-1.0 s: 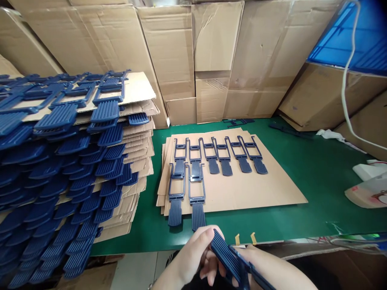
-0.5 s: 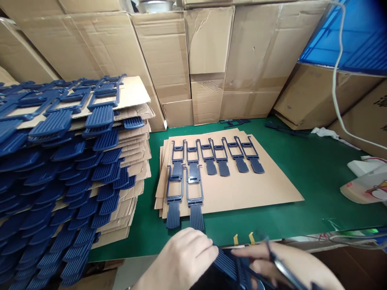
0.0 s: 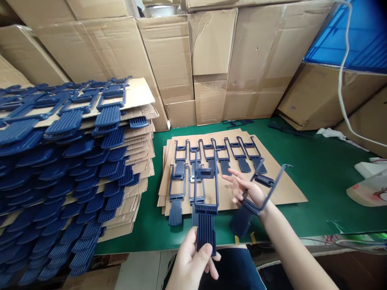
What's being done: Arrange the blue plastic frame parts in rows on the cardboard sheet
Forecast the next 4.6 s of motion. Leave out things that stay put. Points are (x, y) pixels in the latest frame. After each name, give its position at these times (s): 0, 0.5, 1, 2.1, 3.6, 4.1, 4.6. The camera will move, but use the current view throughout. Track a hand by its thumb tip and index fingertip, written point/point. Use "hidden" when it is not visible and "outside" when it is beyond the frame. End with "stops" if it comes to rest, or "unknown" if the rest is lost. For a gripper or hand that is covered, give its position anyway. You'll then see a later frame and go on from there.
blue plastic frame with ribbed paddle: (206, 205) (222, 214) (219, 204) (218, 200) stops
blue plastic frame with ribbed paddle: (254, 203) (261, 205) (280, 223) (246, 224) (235, 201) stops
blue plastic frame with ribbed paddle: (285, 129) (285, 129) (285, 129) (285, 129) (285, 129) (283, 128) (282, 147)
left hand: (213, 241)/(212, 235) (231, 248)/(223, 236) (224, 228)/(223, 223) (229, 240)/(243, 253) unknown
right hand: (235, 177)/(230, 170) (243, 179)/(240, 175) (262, 191)/(256, 188) (241, 234)/(222, 223) (275, 151)/(276, 150) (280, 129)/(288, 126) (287, 143)/(288, 147)

